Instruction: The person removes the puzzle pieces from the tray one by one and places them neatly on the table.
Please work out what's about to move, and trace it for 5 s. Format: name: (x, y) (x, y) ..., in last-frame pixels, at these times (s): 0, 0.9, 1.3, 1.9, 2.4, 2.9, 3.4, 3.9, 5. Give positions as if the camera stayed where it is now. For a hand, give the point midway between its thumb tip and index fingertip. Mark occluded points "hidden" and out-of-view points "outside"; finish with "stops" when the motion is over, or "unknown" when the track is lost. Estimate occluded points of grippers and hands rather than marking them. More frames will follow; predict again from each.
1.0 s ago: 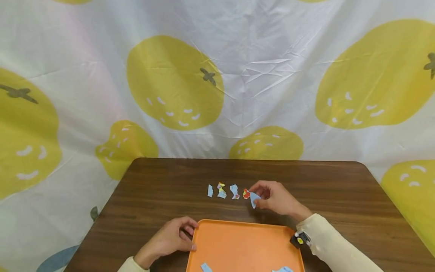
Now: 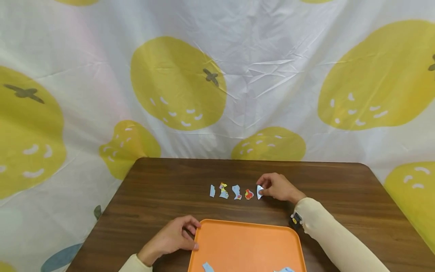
long blue and pink puzzle piece: (209, 269) (209, 269) (209, 269) (209, 269) (209, 269) (209, 269) (209, 269) (210, 271) (221, 252)
right hand: (259, 185) (256, 185) (251, 191) (236, 211) (224, 231) (216, 256) (214, 261) (213, 262) (221, 240)

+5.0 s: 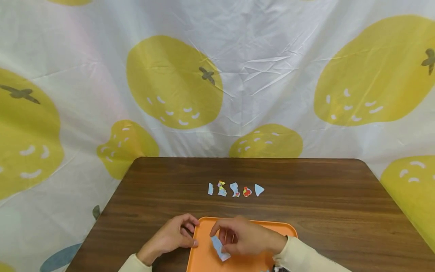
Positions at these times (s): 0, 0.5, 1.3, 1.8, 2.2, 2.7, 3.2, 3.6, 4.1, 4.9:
long blue and pink puzzle piece: (220, 249) (228, 227) (254, 191) (269, 186) stops
right hand: (219, 237) (227, 217) (253, 184) (267, 179) (269, 180) (269, 181) (269, 181) (267, 186) (266, 199) (273, 238)

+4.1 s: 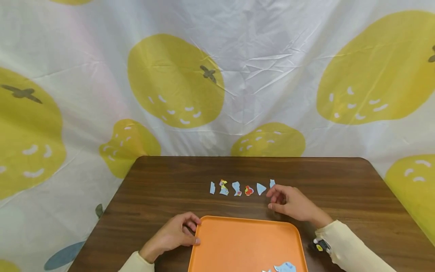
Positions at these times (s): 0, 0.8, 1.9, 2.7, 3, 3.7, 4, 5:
wide tapered light blue puzzle piece: (285, 267) (285, 267) (284, 263) (279, 255) (277, 246) (278, 220) (282, 207) (286, 188)
right hand: (268, 199) (274, 237) (277, 255) (270, 249) (269, 239) (274, 211) (278, 199) (283, 181)

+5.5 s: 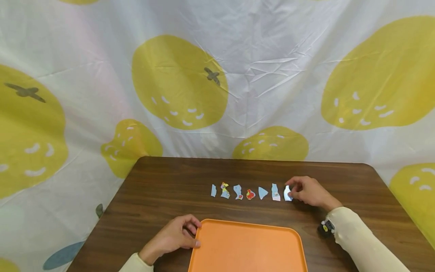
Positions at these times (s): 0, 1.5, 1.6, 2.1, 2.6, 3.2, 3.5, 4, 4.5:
right hand: (285, 187) (276, 198) (274, 201) (269, 217) (264, 244) (267, 269) outside stops

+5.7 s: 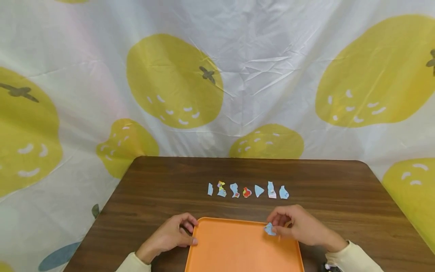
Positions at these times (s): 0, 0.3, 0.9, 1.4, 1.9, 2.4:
small jagged light blue puzzle piece: (270, 229) (274, 215) (285, 198) (294, 194) stops
right hand: (269, 222) (273, 209) (284, 192) (293, 189) stops

